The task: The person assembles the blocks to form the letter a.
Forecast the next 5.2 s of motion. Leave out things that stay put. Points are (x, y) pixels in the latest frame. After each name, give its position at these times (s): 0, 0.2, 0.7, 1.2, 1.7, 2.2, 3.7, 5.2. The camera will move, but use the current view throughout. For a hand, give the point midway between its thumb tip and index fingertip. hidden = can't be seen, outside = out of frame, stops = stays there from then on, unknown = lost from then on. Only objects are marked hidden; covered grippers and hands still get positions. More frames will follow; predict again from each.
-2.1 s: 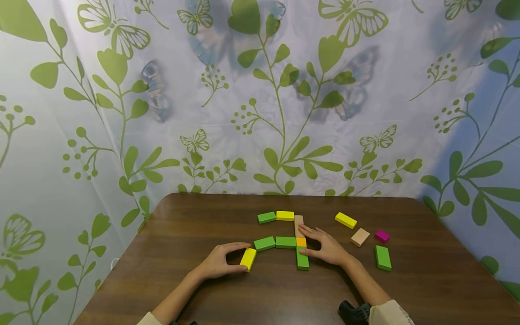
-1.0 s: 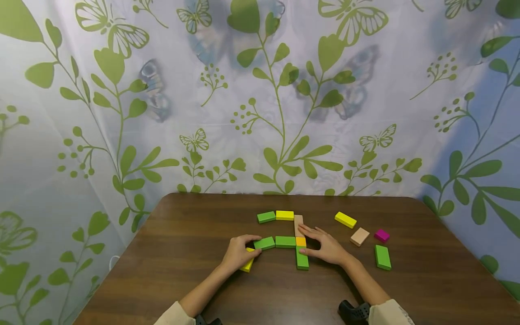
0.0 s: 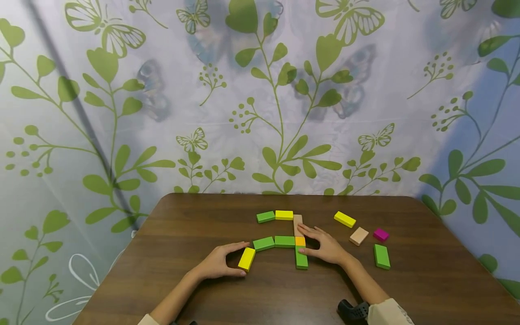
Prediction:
yellow rectangular block: (344, 219) (344, 219) (344, 219) (344, 219) (344, 219) (344, 220) (268, 265) (256, 283)

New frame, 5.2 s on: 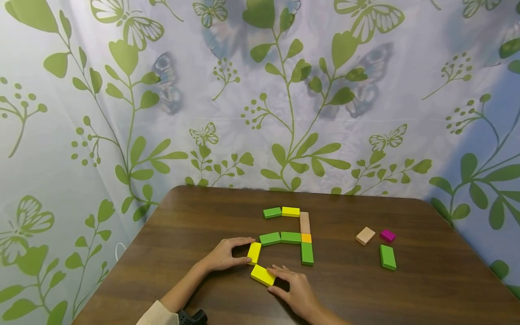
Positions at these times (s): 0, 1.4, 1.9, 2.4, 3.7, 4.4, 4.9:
plain wooden block: (366, 236) (366, 236) (366, 236) (367, 237) (296, 285) (294, 284) (294, 290)
right hand: (270, 279) (293, 259) (360, 229) (371, 235) (299, 286) (293, 285) (294, 289)

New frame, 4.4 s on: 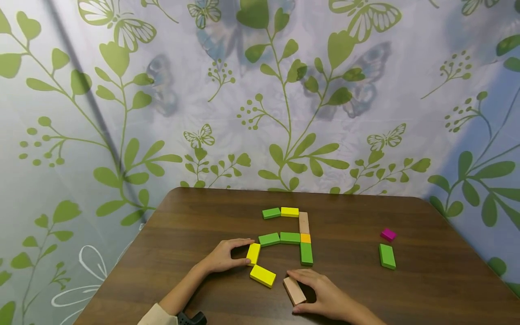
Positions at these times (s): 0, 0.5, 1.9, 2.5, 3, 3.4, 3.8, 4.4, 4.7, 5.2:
plain wooden block: (294, 291) (294, 295) (287, 283) stops
small magenta block: (388, 235) (388, 235) (388, 235) (388, 235) (388, 235) (388, 235) (388, 235) (388, 235) (387, 234) (337, 243)
right hand: (293, 291) (294, 295) (292, 284) (289, 284) (290, 283) (301, 267) (345, 235) (393, 235) (392, 234) (344, 246)

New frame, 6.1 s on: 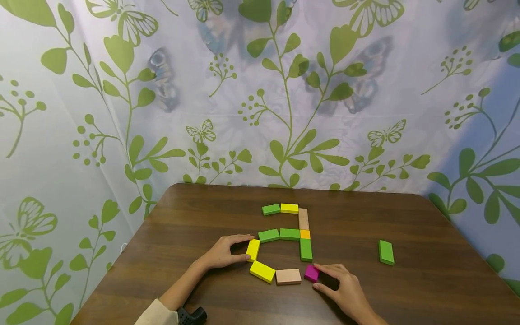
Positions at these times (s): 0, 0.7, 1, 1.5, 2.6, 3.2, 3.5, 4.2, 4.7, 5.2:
green rectangular block: (387, 252) (387, 252) (387, 252) (387, 252) (387, 252) (387, 252) (387, 252) (381, 251) (333, 278) (331, 278)
right hand: (318, 276) (314, 272) (313, 271) (312, 271) (312, 271) (327, 262) (360, 254) (381, 250) (335, 279) (335, 280)

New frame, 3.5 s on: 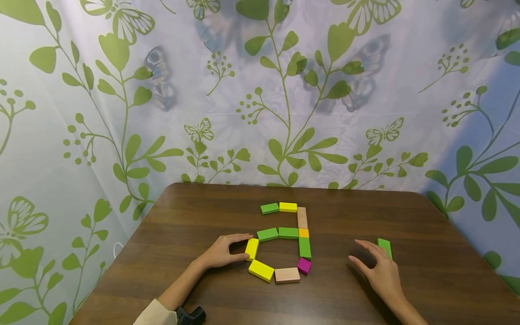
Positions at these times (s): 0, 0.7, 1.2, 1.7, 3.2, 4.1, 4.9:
green rectangular block: (385, 247) (379, 249) (332, 277) (331, 276) (324, 267) stops
right hand: (359, 252) (380, 248) (334, 278) (334, 278) (331, 269) (330, 269) unknown

